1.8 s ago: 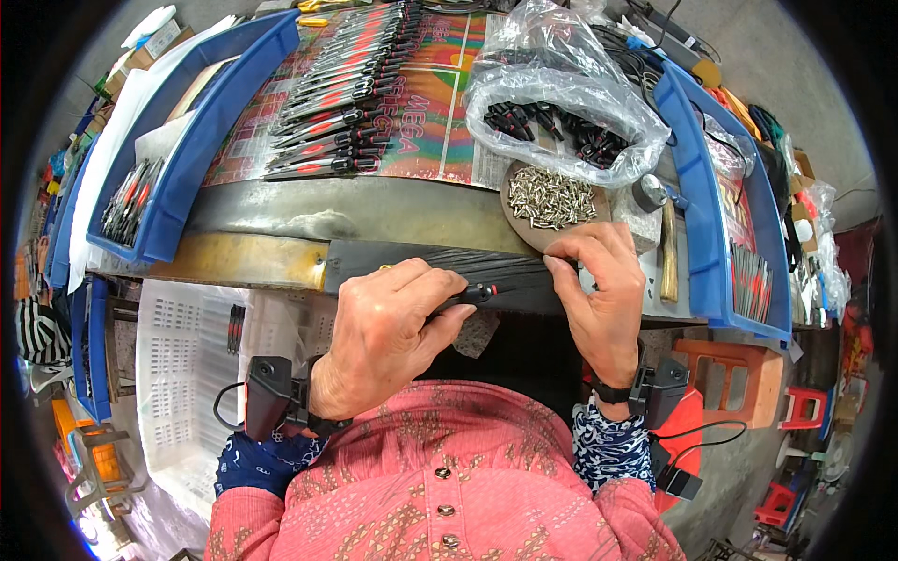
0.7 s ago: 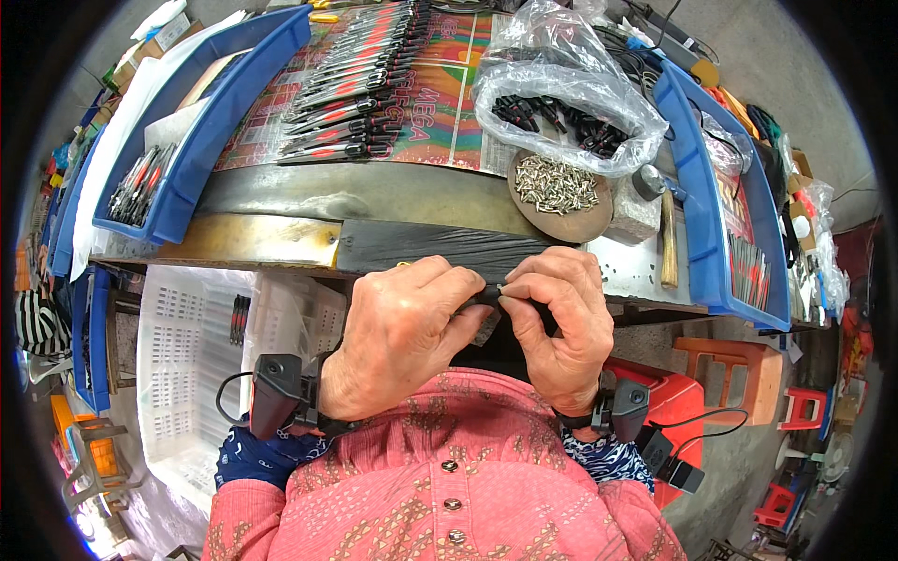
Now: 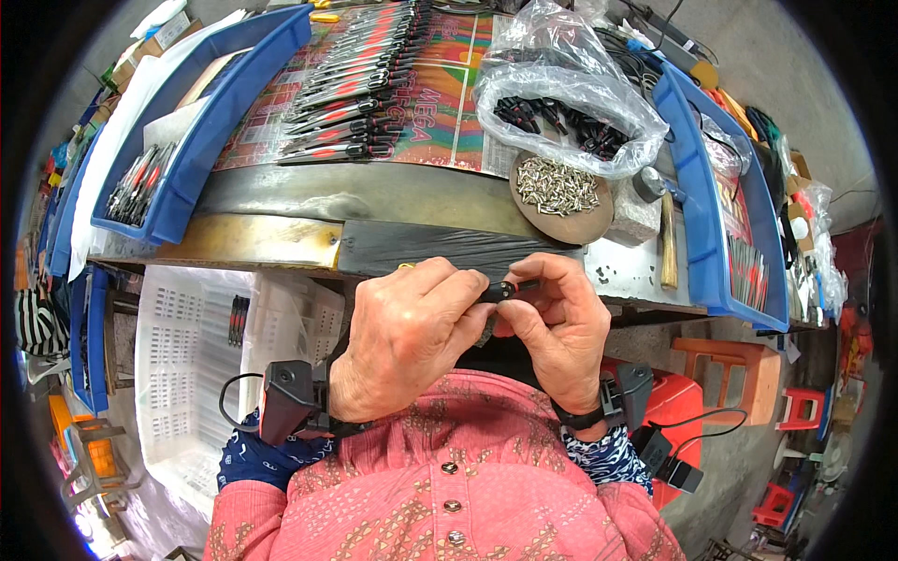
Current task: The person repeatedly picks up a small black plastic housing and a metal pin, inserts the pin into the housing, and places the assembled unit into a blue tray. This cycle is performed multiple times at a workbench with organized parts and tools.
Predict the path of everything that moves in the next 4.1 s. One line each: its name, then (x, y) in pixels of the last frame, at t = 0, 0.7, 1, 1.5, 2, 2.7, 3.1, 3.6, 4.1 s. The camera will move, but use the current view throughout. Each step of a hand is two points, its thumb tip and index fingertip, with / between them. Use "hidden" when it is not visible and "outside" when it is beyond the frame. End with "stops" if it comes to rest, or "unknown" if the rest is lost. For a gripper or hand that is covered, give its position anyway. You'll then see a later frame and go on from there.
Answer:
black-capped red and grey drawing compass: (490, 293) (488, 293) (483, 303) (485, 301) (493, 298) (486, 281) (347, 124) (355, 108) (355, 114)
left hand: (480, 307)/(474, 293) (473, 307)/(482, 284) (475, 314)/(481, 291) (466, 317)/(476, 297) (476, 313)/(484, 292) (470, 296)/(476, 272) (338, 135)/(336, 112) (347, 120)/(353, 98) (351, 124)/(356, 106)
right hand: (501, 301)/(512, 264) (502, 289)/(498, 282) (507, 298)/(494, 283) (498, 291)/(492, 295) (503, 287)/(499, 288) (498, 275)/(490, 264) (521, 275)/(517, 252) (510, 291)/(507, 269) (504, 295)/(504, 277)

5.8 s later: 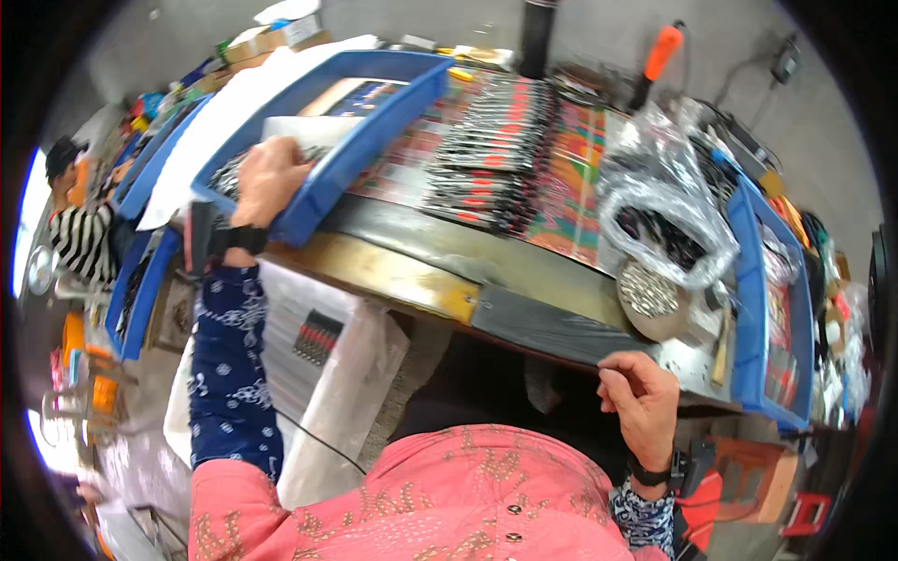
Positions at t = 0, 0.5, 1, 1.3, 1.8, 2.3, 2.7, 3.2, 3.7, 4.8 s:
grey compass leg with red inset: hidden hidden hidden hidden (429, 146) (527, 224) (601, 304) (605, 347) (567, 369) (582, 392)
pointed grey compass leg with red inset: hidden hidden hidden hidden hidden hidden (654, 398) (641, 369) (594, 386) (586, 394)
left hand: (308, 162)/(297, 160) (280, 153)/(270, 155) (263, 131)/(266, 119) (314, 143)/(326, 126) (419, 171)/(434, 167) (530, 239)/(530, 238) (592, 324)/(586, 318) (598, 359)/(593, 346) (575, 362)/(578, 358) (591, 381)/(590, 380)
right hand: (605, 373)/(602, 369) (679, 375)/(679, 369) (780, 360)/(785, 358) (769, 365)/(778, 368) unknown

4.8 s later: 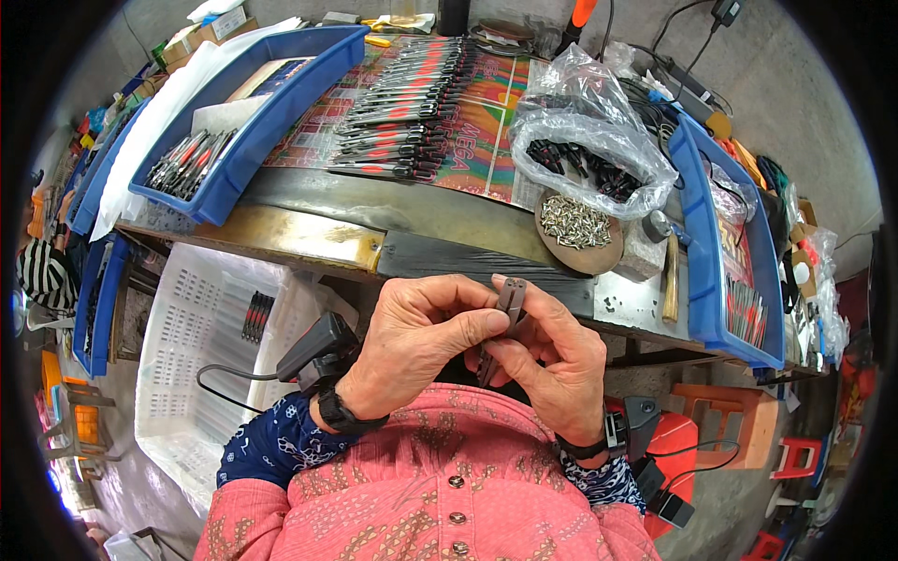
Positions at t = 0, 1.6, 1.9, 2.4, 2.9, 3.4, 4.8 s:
grey compass leg with red inset: (494, 330) (523, 207) (526, 182) (529, 195) (499, 283) (515, 253) (470, 260)
pointed grey compass leg with red inset: (504, 334) (533, 210) (536, 186) (538, 198) (508, 286) (521, 257) (470, 266)
left hand: (501, 316)/(503, 316) (539, 171)/(538, 175) (543, 143)/(543, 148) (548, 159)/(543, 165) (528, 258)/(522, 265) (522, 273)/(519, 255) (483, 275)/(482, 253)
right hand: (493, 344)/(499, 276) (522, 204)/(523, 158) (526, 175)/(523, 132) (530, 189)/(524, 148) (541, 242)/(528, 224) (534, 252)/(538, 236) (569, 218)/(567, 195)

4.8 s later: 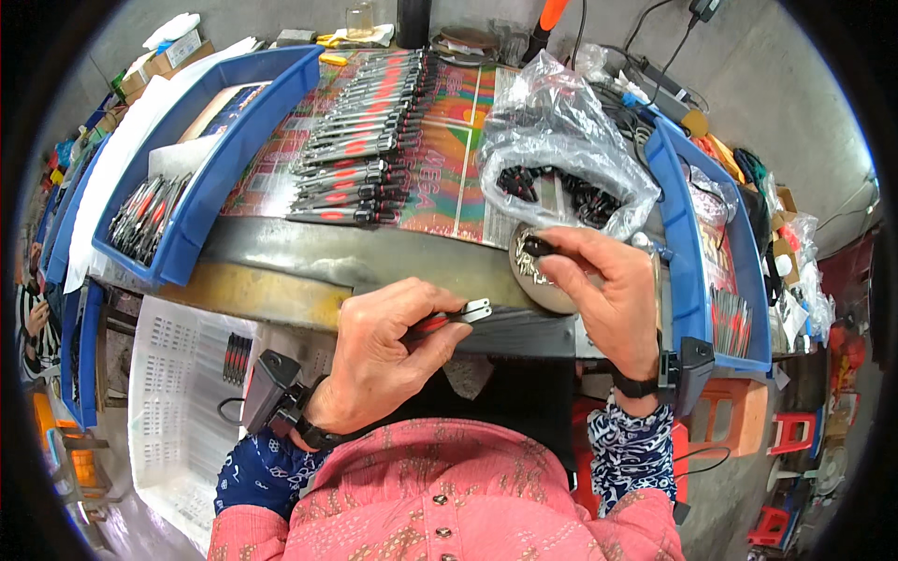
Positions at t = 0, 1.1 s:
grey compass leg with red inset: (442, 317) (467, 362)
pointed grey compass leg with red inset: (443, 324) (469, 368)
small black plastic housing: (539, 247) (515, 354)
left hand: (457, 331)/(455, 309) (472, 375)/(480, 353)
right hand: (546, 261)/(543, 234) (532, 352)/(516, 338)

